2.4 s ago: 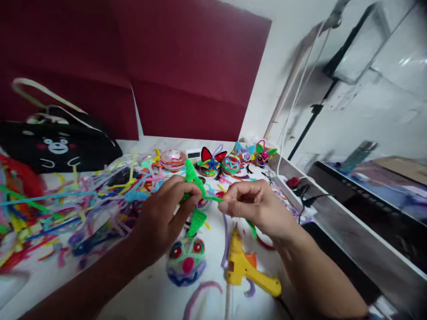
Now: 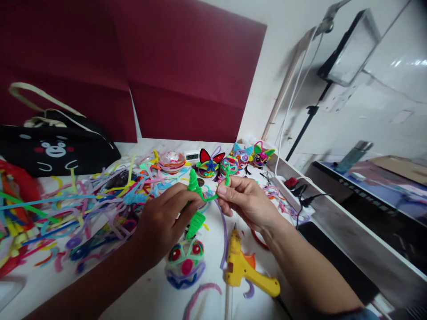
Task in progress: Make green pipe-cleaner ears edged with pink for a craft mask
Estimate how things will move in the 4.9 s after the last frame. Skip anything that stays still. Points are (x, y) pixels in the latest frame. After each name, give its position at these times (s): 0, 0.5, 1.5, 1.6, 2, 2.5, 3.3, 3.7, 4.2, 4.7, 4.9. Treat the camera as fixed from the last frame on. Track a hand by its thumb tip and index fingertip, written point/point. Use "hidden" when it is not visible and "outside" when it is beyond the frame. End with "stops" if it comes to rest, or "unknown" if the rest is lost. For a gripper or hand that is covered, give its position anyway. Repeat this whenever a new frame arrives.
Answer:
green pipe-cleaner ear: (195, 188) (198, 187) (204, 195) (205, 195) (205, 198) (203, 197) (200, 200) (199, 198) stops
left hand: (200, 204)/(200, 205) (197, 197)/(194, 194) (203, 203)/(204, 195) (203, 201)/(204, 195) (202, 199)/(204, 196) (201, 196)/(202, 196) (198, 197)/(202, 200) (197, 196)/(200, 199) (195, 196)/(197, 196) stops
right hand: (217, 190)/(221, 199) (217, 189)/(225, 192) (216, 188)/(226, 193) (216, 188)/(225, 193) (214, 192)/(223, 195) (213, 189)/(222, 195) (209, 191)/(217, 198) (209, 191)/(209, 191) (204, 198)/(202, 189) (204, 197)/(205, 189) (202, 197)/(206, 189)

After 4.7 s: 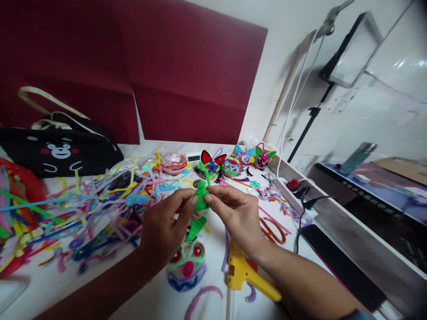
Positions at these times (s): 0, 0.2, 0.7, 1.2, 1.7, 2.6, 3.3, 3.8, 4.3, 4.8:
left hand: (197, 200)/(199, 199) (196, 199)/(198, 199) (196, 201)/(198, 200) (195, 197)/(199, 197) (199, 199)/(200, 201) (201, 196)/(196, 198) (196, 193)/(201, 189) (197, 192)/(196, 194) stops
right hand: (205, 198)/(206, 191) (204, 199)/(208, 190) (205, 200)/(203, 193) (204, 198)/(203, 195) (205, 199)/(203, 200) stops

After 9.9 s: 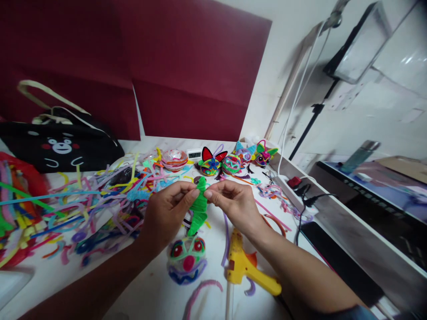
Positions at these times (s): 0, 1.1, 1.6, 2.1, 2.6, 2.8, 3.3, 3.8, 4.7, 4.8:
left hand: (199, 192)/(199, 192) (200, 193)/(199, 195) (200, 193)/(199, 191) (201, 191)/(199, 191) (200, 195)/(198, 193) (201, 195)/(199, 194) (191, 187)/(198, 192) (201, 189)/(200, 197) (204, 193)/(200, 195) (203, 194)/(201, 195)

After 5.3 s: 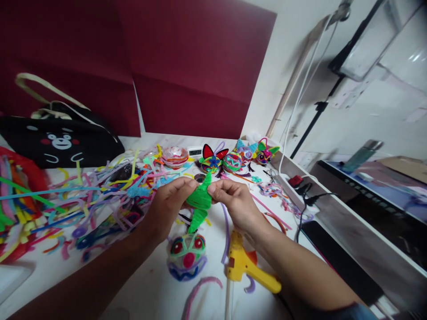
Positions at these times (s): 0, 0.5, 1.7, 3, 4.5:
green pipe-cleaner ear: (201, 196) (201, 198) (205, 196) (206, 195) (196, 178)
left hand: (199, 183)/(201, 190) (202, 191)/(201, 196) (201, 188)/(207, 193) (202, 190)/(202, 196) (192, 180)/(193, 180)
right hand: (207, 186)/(208, 193) (201, 192)/(205, 195) (213, 179)/(214, 186) (208, 190)/(214, 196) (221, 172)/(223, 184)

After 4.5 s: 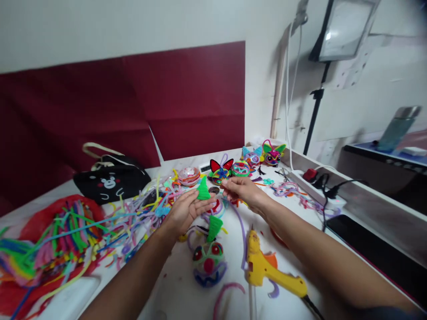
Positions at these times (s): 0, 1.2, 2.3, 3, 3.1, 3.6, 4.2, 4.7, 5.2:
green pipe-cleaner ear: (204, 190) (195, 215) (191, 217) (193, 218) (192, 218) (190, 217) stops
green pipe-cleaner ear: (214, 227) (215, 226) (203, 209) stops
left hand: (201, 192)/(201, 192) (197, 214)/(193, 217) (193, 221)/(190, 219) (195, 224)/(193, 220) (194, 224)/(191, 219) (194, 224)/(188, 218) stops
right hand: (219, 181)/(225, 191) (221, 226)/(225, 224) (209, 214)/(213, 203) (210, 215)/(210, 205) (209, 217)/(209, 208) stops

